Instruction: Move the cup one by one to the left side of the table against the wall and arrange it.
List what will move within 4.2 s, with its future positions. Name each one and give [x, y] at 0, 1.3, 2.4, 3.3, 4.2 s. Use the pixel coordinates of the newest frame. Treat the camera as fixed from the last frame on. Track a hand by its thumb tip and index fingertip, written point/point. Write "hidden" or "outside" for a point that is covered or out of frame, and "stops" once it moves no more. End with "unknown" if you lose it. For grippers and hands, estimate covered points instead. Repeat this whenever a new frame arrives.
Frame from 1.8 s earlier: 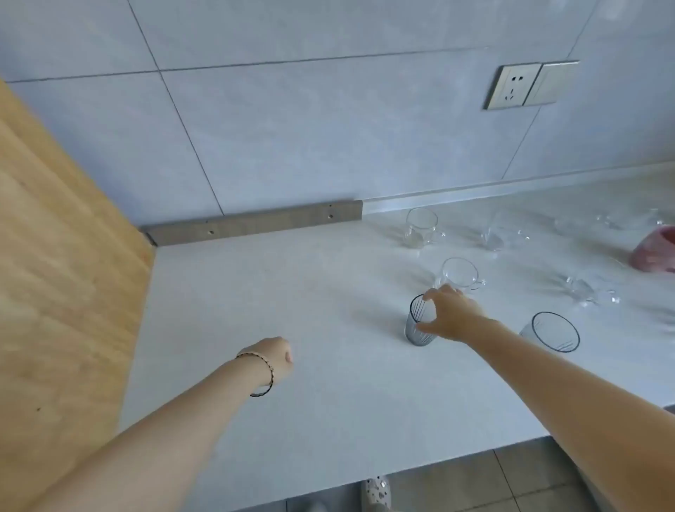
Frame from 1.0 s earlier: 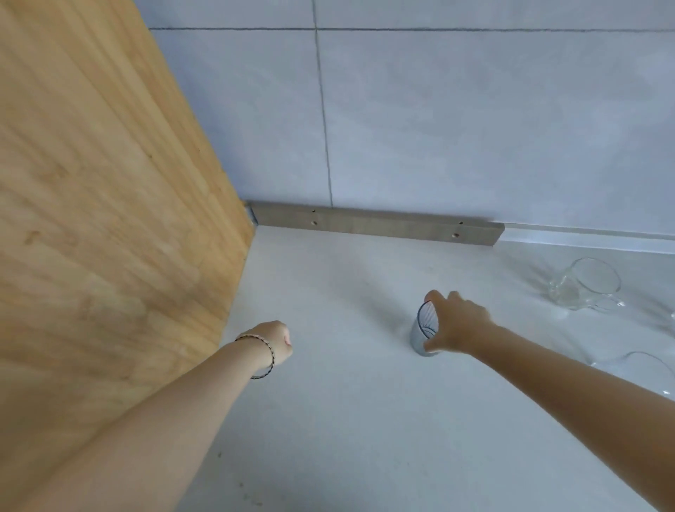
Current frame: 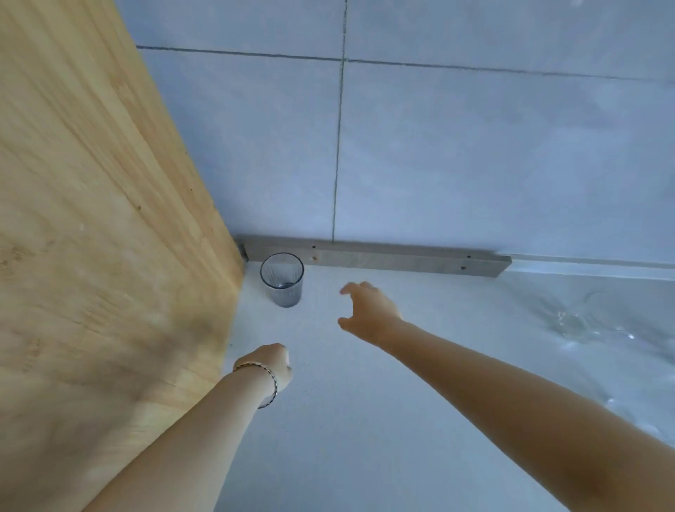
clear glass mug: hidden [528, 393] [339, 282] stops
yellowish clear glass mug: [585, 320] [585, 320] [585, 320] [577, 314] [404, 281]
left hand: [278, 362]/[282, 370] [343, 437]/[359, 440] [312, 374]/[317, 382] [472, 400]/[479, 407] [334, 366]/[340, 370]
right hand: [341, 316]/[341, 287] [522, 421]/[515, 361] [399, 356]/[398, 336] [600, 339]/[588, 291] [397, 299]/[413, 267]

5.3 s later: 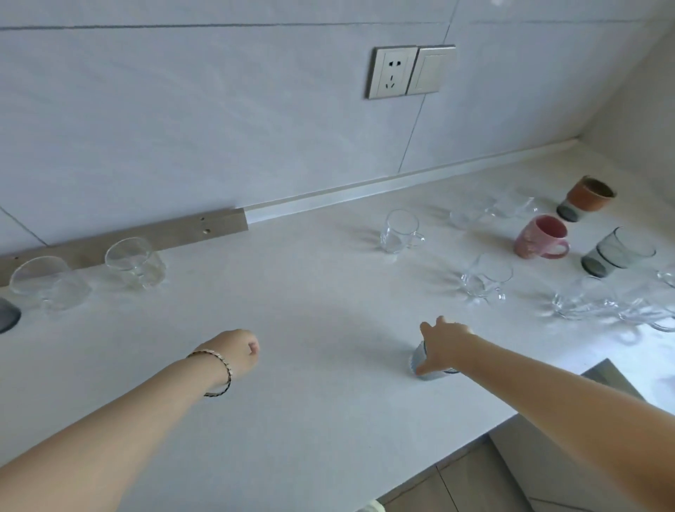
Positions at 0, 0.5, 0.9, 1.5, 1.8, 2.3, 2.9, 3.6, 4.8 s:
blue-gray ribbed glass tumbler: [430, 360] [316, 303] [200, 253] [194, 243] stops
clear glass mug: [401, 231] [401, 231] [401, 231] [401, 231] [401, 231] [392, 231] [257, 233] [260, 239] [260, 239]
clear glass mug: [486, 278] [486, 278] [486, 278] [486, 278] [486, 278] [486, 278] [486, 278] [486, 278] [446, 281]
left hand: [249, 346]/[254, 352] [165, 371]/[176, 375] [95, 366]/[110, 368] [152, 334]/[164, 337] [236, 313]/[244, 317] [249, 304]/[256, 308] [184, 320]/[190, 322] [218, 325]/[223, 330] [319, 329]/[325, 334]
right hand: [413, 365]/[426, 329] [307, 316]/[313, 271] [189, 265]/[190, 225] [243, 284]/[248, 248] [366, 241]/[375, 221] [379, 233]/[400, 212] [256, 242]/[254, 214] [354, 323]/[358, 308] [449, 291]/[443, 257]

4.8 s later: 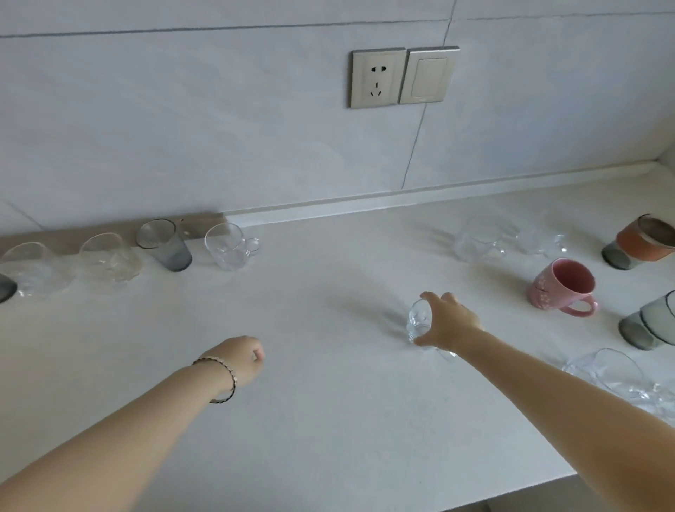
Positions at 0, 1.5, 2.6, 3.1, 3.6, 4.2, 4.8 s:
clear glass mug: [425, 322] outside hidden hidden hidden outside outside
clear glass mug: [609, 377] [609, 377] [609, 377] [586, 374] [509, 345] [182, 341] [29, 327]
left hand: [253, 356]/[261, 361] outside [309, 315]/[311, 324] [450, 333]/[449, 341] [381, 347]/[385, 356] [48, 417]/[56, 423] outside
right hand: [414, 338]/[420, 295] outside [464, 343]/[466, 331] [598, 394]/[603, 345] [514, 366]/[513, 317] [157, 375]/[168, 317] outside/[18, 301]

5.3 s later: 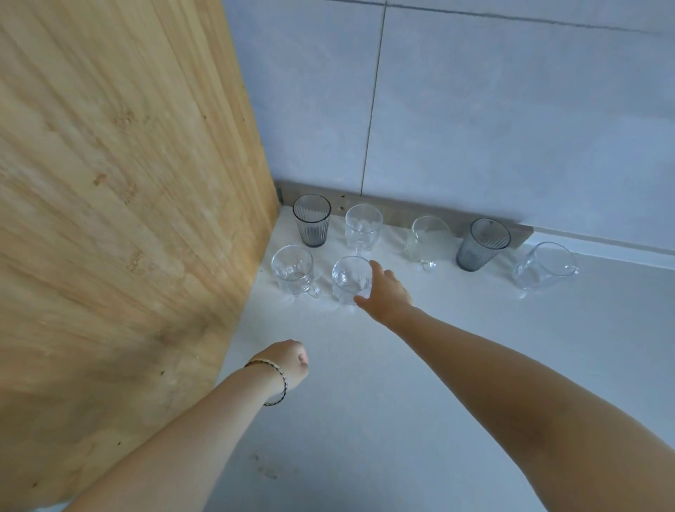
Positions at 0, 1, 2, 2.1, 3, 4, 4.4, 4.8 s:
pink ceramic mug: outside outside outside outside [461, 305] [420, 288] stops
left hand: [298, 359]/[305, 366] outside outside outside [379, 386]/[391, 388] [498, 384]/[498, 393] outside outside
right hand: [355, 297]/[372, 264] outside outside outside [471, 333]/[474, 345] [583, 423]/[569, 417] outside outside

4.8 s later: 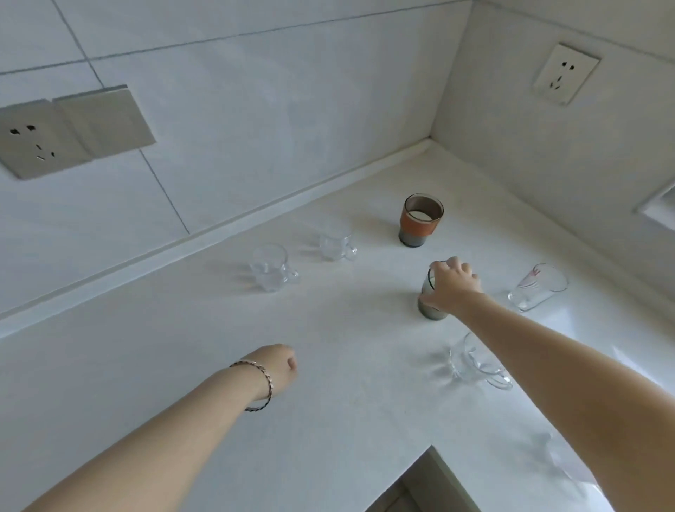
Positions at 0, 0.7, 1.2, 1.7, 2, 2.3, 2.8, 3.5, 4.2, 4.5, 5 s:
wide smoky green glass tumbler: [436, 292] [334, 309] [65, 428] outside outside stops
clear glass mug: [271, 267] [271, 267] [271, 267] [271, 267] [271, 267] [271, 267] [271, 267] [263, 272] outside outside outside
left hand: [292, 358]/[292, 362] [220, 396]/[225, 401] outside outside outside outside [173, 400]/[180, 408] [171, 403]/[178, 409] outside outside outside
right hand: [424, 296]/[434, 269] [328, 326]/[316, 279] outside outside outside [9, 487]/[33, 439] [289, 308]/[293, 293] [263, 287]/[257, 251] outside outside outside/[8, 451]

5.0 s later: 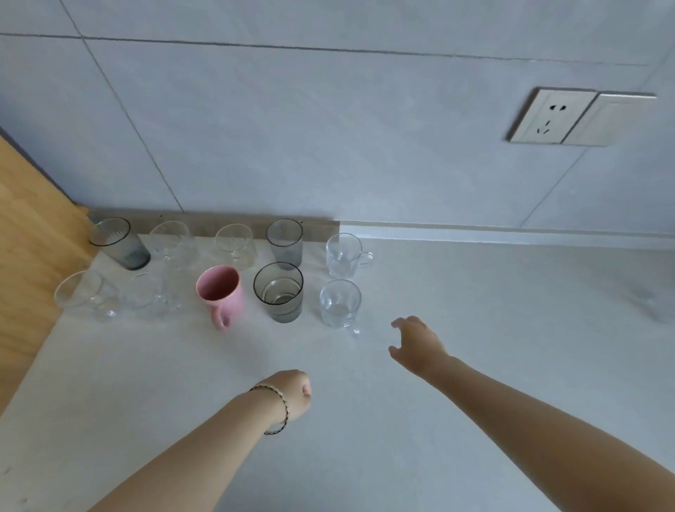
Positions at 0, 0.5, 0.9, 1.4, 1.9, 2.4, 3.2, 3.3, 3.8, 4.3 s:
clear glass mug: [659, 304] [659, 304] [659, 304] outside [634, 327] [387, 380] [79, 377] [55, 372] [22, 359] [11, 370]
left hand: [303, 389]/[309, 396] [524, 387]/[541, 400] [657, 399]/[643, 403] [615, 390]/[622, 400] [535, 397]/[539, 405] [248, 495]/outside [35, 481]/[35, 497] [15, 476]/outside [5, 450]/outside [98, 418]/[86, 425]
right hand: [390, 345]/[393, 323] [666, 414]/[650, 402] outside outside [638, 343]/[655, 307] [375, 419]/[389, 350] [68, 411]/[96, 346] [44, 403]/[80, 343] [9, 382]/[69, 338] [186, 388]/[206, 376]

